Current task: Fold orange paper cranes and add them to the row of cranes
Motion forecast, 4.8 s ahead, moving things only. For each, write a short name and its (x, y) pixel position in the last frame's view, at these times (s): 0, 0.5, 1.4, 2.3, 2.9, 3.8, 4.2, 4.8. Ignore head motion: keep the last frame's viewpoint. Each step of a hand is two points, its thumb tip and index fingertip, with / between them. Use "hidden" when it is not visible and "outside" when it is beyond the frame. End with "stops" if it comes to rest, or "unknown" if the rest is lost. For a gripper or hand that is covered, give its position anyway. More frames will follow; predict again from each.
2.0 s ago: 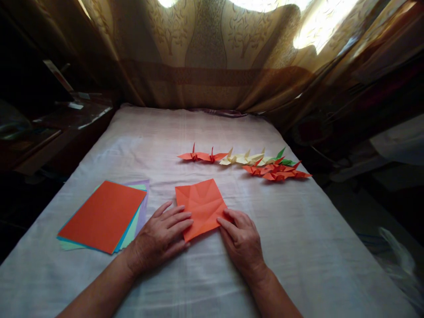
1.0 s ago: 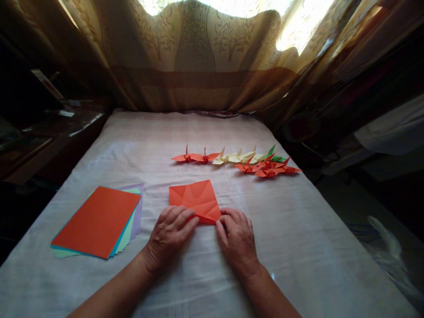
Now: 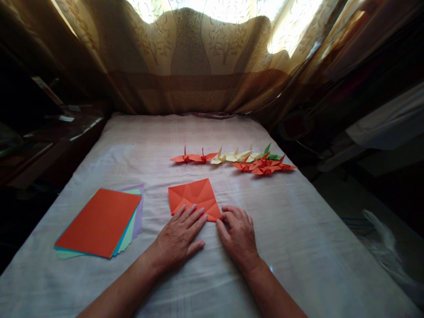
right hand: (221, 219)/(219, 221) (228, 219)/(219, 217) (214, 229)/(206, 218) (215, 233)/(210, 220) (221, 238)/(218, 220) (216, 238)/(215, 218) (225, 223)/(220, 215) (221, 218)/(220, 219)

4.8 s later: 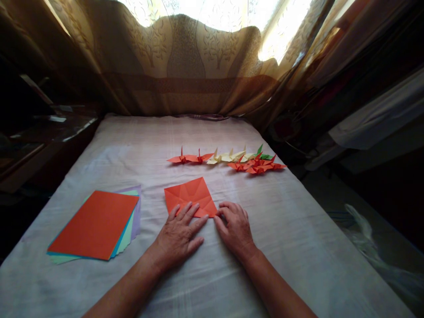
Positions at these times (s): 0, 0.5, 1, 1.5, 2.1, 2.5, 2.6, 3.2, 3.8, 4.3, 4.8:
left hand: (201, 238)/(206, 217) (200, 237)/(207, 217) (199, 238)/(207, 217) (196, 242)/(200, 217) (171, 241)/(170, 213) (190, 229)/(187, 212) (190, 227)/(185, 210) (202, 222)/(190, 202) (178, 221)/(186, 218) (175, 232)/(180, 232) (174, 231)/(183, 222)
right hand: (218, 216)/(217, 217) (214, 214)/(215, 213) (214, 221)/(208, 209) (203, 234)/(205, 212) (205, 233)/(204, 212) (199, 235)/(194, 216) (201, 234)/(193, 216) (215, 190)/(205, 184) (208, 216)/(205, 219) (204, 205)/(206, 208) (196, 200)/(198, 200)

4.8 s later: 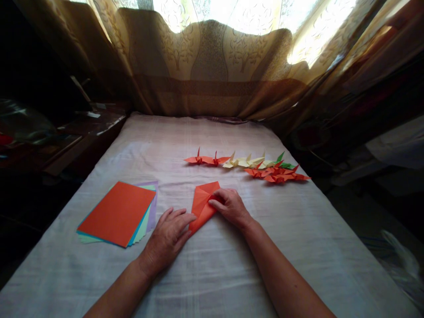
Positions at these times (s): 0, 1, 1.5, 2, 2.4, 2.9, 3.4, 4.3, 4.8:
left hand: (187, 229)/(195, 222) (193, 243)/(203, 230) (192, 246)/(204, 228) (192, 246)/(205, 228) (192, 246)/(205, 229) (192, 245)/(205, 228) (187, 252)/(199, 235) (186, 235)/(189, 227) (188, 229)/(192, 224)
right hand: (210, 201)/(212, 201) (211, 201)/(211, 195) (211, 200)/(213, 197) (206, 212)/(212, 198) (215, 202)/(223, 189) (213, 208)/(203, 201) (207, 212)/(199, 202) (207, 208)/(203, 199) (216, 207)/(217, 193)

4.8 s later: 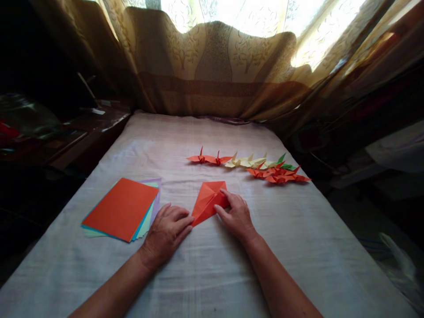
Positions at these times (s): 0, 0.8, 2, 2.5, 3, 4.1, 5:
left hand: (190, 226)/(194, 221) (191, 224)/(194, 223) (194, 252)/(201, 223) (194, 251)/(201, 224) (185, 253)/(196, 227) (189, 233)/(198, 223) (194, 210)/(198, 207)
right hand: (218, 205)/(219, 192) (217, 204)/(218, 205) (213, 209)/(214, 199) (217, 211)/(219, 197) (223, 208)/(225, 195) (224, 205)/(224, 193) (227, 205)/(222, 203)

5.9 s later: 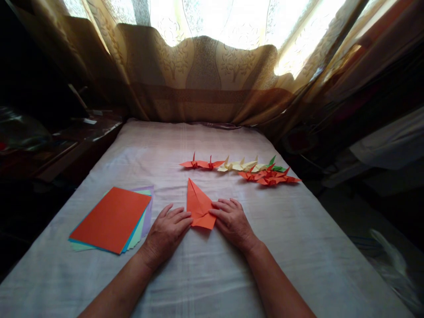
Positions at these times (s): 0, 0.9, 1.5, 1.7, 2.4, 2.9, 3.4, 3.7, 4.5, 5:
left hand: (189, 225)/(194, 222) (191, 212)/(196, 203) (176, 210)/(184, 201) (176, 216)/(181, 212) (179, 230)/(183, 215) (192, 241)/(191, 222) (186, 238)/(188, 228) (192, 232)/(190, 226) (185, 229)/(185, 233) (183, 234)/(185, 233)
right hand: (216, 218)/(208, 212) (206, 216)/(206, 206) (218, 200)/(217, 189) (217, 197)/(221, 182) (211, 210)/(208, 212) (205, 233)/(205, 219) (208, 233)/(208, 214) (202, 229)/(198, 225) (211, 230)/(207, 228) (215, 229)/(213, 231)

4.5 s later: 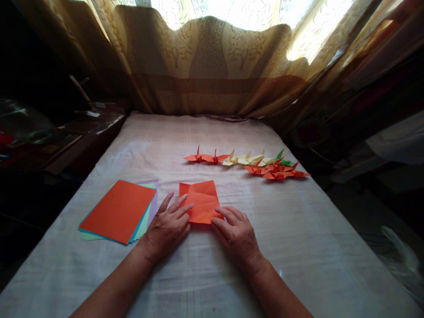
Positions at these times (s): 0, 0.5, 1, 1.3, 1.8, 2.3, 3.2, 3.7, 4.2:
left hand: (189, 222)/(190, 225) (187, 227)/(189, 225) (189, 208)/(180, 213) (193, 213)/(199, 210) (206, 236)/(211, 221) stops
right hand: (216, 223)/(212, 221) (219, 223)/(218, 225) (221, 218)/(224, 225) (221, 217)/(224, 224) (222, 217)/(225, 225) (225, 218)/(226, 225) (226, 219)/(226, 224) (225, 217)/(224, 211) (218, 217)/(224, 203)

